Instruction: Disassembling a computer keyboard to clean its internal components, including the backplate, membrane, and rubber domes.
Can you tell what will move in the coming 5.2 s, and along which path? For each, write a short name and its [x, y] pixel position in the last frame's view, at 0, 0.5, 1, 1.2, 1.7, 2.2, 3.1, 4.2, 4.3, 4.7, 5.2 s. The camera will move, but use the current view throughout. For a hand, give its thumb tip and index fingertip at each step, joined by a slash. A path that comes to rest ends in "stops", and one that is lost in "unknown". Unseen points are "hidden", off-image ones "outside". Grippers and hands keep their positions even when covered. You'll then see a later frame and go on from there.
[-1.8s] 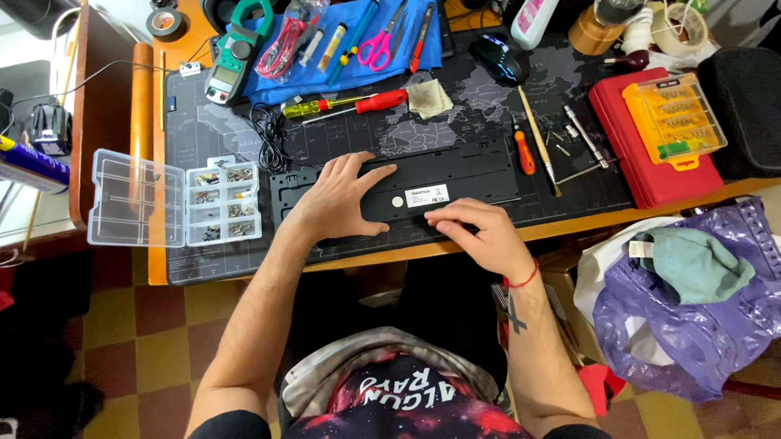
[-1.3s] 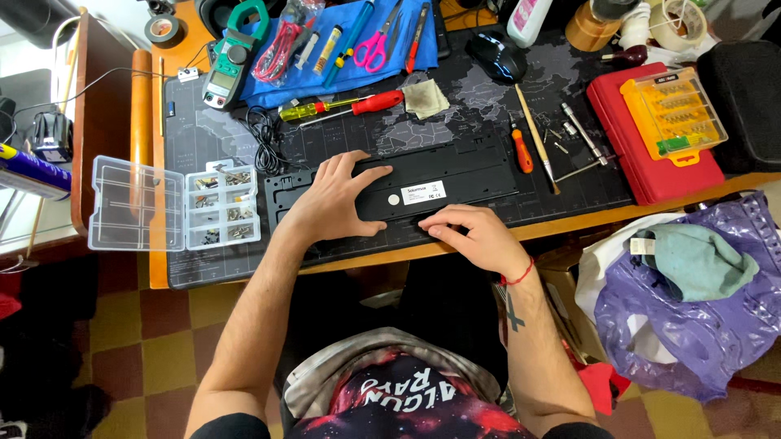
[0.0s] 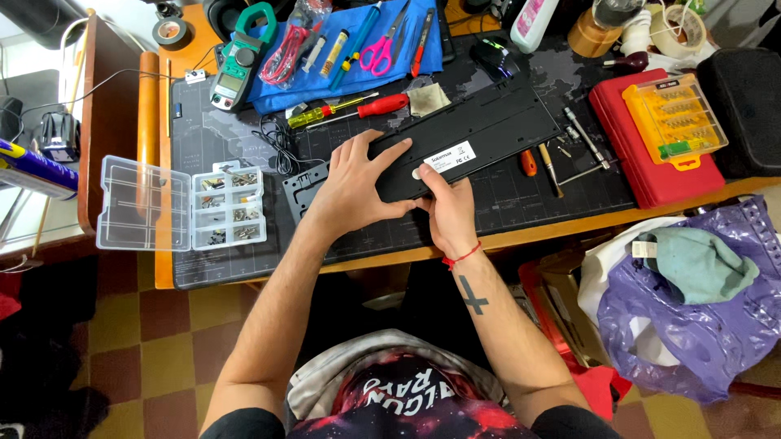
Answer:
black keyboard backplate: [422, 154] [409, 168] [396, 197] [397, 202] [397, 208] [397, 208] [396, 208] [388, 154] [389, 146] [386, 136] [387, 140]
black keyboard body with white rubber domes: [422, 159] [408, 173] [396, 201] [397, 207] [397, 213] [394, 206] stops
left hand: [412, 209]/[411, 140] [399, 218]/[399, 152] [391, 237]/[397, 172] [390, 244]/[397, 176] [389, 250]/[395, 184] [389, 250]/[390, 183] [391, 249]/[391, 182] [338, 161]/[329, 120] [287, 136]/[275, 104] [272, 166]/[260, 142] [278, 168]/[272, 153]
right hand: [418, 159]/[429, 160] [418, 191]/[408, 201] [446, 195]/[444, 177] [441, 204]/[439, 176] [424, 238]/[425, 181] [423, 249]/[418, 169] [425, 246]/[420, 170] [420, 145]/[418, 145] [420, 132]/[414, 128] [411, 100]/[398, 101] [404, 113]/[393, 104]

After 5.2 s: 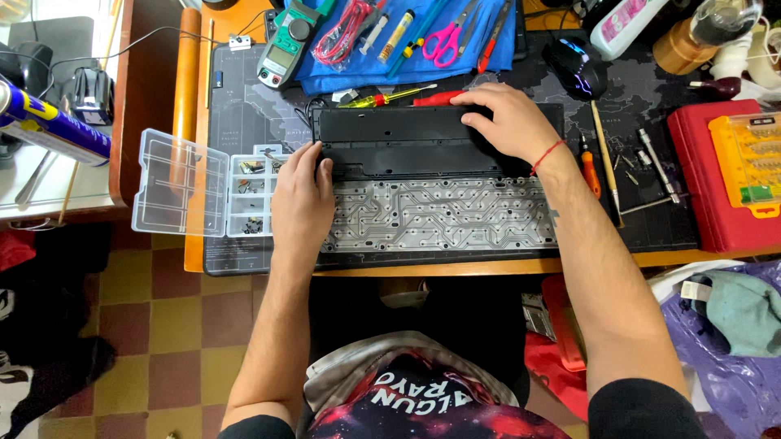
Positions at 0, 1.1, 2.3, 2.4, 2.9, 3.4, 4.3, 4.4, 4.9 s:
translucent keyboard circuit membrane: [439, 215] [439, 215] [446, 212] [448, 213] [444, 215] [444, 212] [444, 195] [445, 193] [452, 156]
left hand: [325, 163]/[319, 144] [332, 178]/[331, 171] [355, 255]/[352, 241] [348, 252]/[344, 239] [345, 242]/[342, 246] [342, 231]/[340, 231] [336, 192]/[330, 192] [334, 184]/[330, 188] [330, 152]/[326, 156]
right hand: [465, 117]/[453, 103] [534, 161]/[542, 142] [438, 248]/[440, 240] [428, 248]/[429, 239] [406, 253]/[408, 239] [447, 241]/[447, 239] [551, 188]/[554, 184] [556, 187]/[563, 174] [562, 186]/[602, 152]

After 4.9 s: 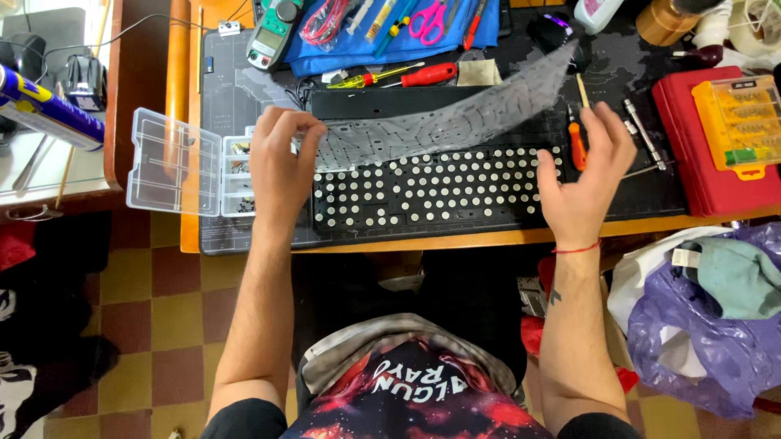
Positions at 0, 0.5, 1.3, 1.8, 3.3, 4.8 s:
translucent keyboard circuit membrane: [439, 127] [419, 113] [418, 109] [419, 108] [409, 104] [412, 106]
left hand: [320, 126]/[316, 129] [317, 111]/[312, 115] [313, 116]/[307, 118] [309, 114]/[310, 113] [354, 160]/[352, 152] [371, 170]/[376, 168]
right hand: [547, 151]/[583, 113] [510, 147]/[522, 120] [428, 167]/[425, 162] [408, 166]/[407, 160] [379, 175]/[379, 162] [398, 162]/[403, 156]

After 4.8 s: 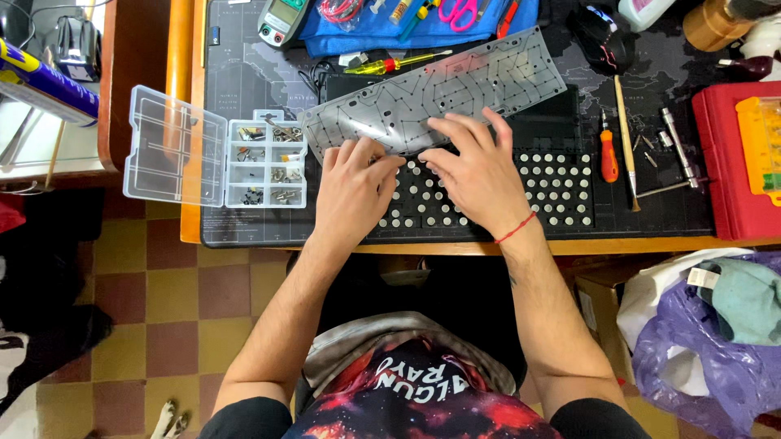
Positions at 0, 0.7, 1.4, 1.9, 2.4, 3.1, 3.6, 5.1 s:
left hand: [392, 169]/[397, 167] [396, 169]/[406, 166] [421, 184]/[419, 187] [413, 182]/[418, 178] [409, 174]/[414, 171] [404, 174]/[409, 169] [397, 165]/[402, 161] [404, 162]/[401, 167]
right hand: [421, 163]/[426, 156] [429, 164]/[432, 158] [480, 198]/[484, 201] [492, 203]/[489, 193] stops

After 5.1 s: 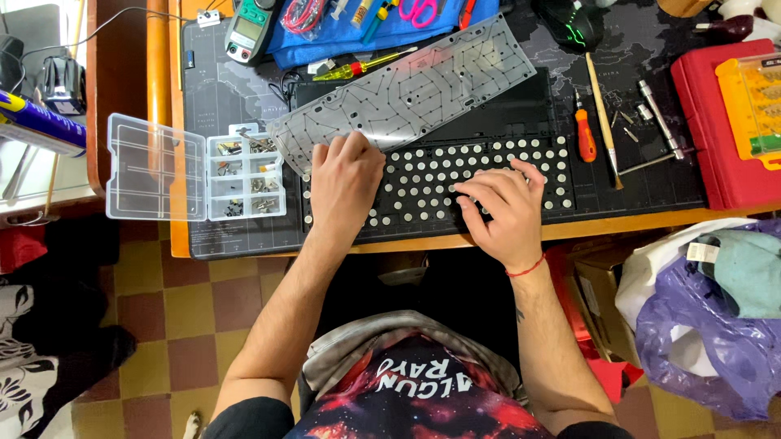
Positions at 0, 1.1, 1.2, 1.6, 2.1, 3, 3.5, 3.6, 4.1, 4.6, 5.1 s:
wooden-handled paintbrush: [603, 119] [603, 119] [603, 119] [603, 119] [603, 119] [626, 80] [555, 177] [529, 186] [474, 195] [459, 187] [393, 199]
left hand: [376, 162]/[372, 167] [374, 168]/[387, 166] [369, 171]/[385, 162] [409, 214]/[439, 206] [463, 233]/[478, 228] [459, 233]/[470, 231] [440, 213]/[452, 195] [432, 216]/[431, 182] [387, 220]/[385, 218] [271, 227]/[285, 209] [280, 238]/[298, 233]
right hand: [460, 194]/[456, 187] [461, 192]/[456, 187] [464, 195]/[458, 188] [474, 196]/[468, 189] [643, 163]/[650, 147] [621, 144]/[626, 136] [508, 188]/[517, 178] [485, 199]/[493, 188] [455, 196]/[443, 195] [452, 185]/[447, 183] [372, 200]/[373, 201]

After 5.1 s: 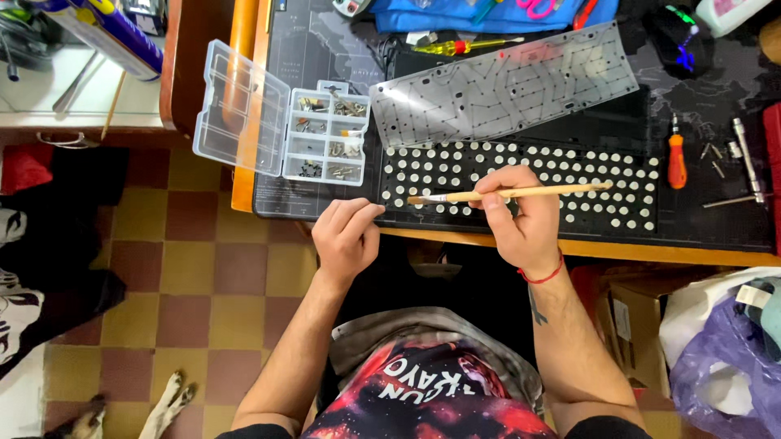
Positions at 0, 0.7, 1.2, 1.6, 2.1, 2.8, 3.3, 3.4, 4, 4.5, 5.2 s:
wooden-handled paintbrush: [510, 193] [467, 202] [464, 199] [467, 195] [464, 196] [435, 200] [451, 195] [462, 193] [452, 197] [531, 176] [711, 173]
left hand: [362, 212]/[382, 209] [360, 214]/[380, 213] [361, 215]/[382, 213] [361, 214]/[381, 212] [347, 213]/[370, 213] [348, 211]/[368, 216] [350, 211]/[370, 216] [350, 211]/[371, 216] [351, 210]/[375, 210] [350, 207]/[375, 202] [526, 217]/[551, 224]
right hand: [490, 190]/[483, 191] [441, 199]/[443, 200] [438, 196]/[440, 200] [441, 194]/[441, 200] [439, 197]/[434, 198] [411, 203]/[411, 202] [427, 198]/[423, 198] [438, 196]/[433, 197] [431, 199]/[428, 198] [525, 177]/[518, 173] [711, 208]/[702, 195]

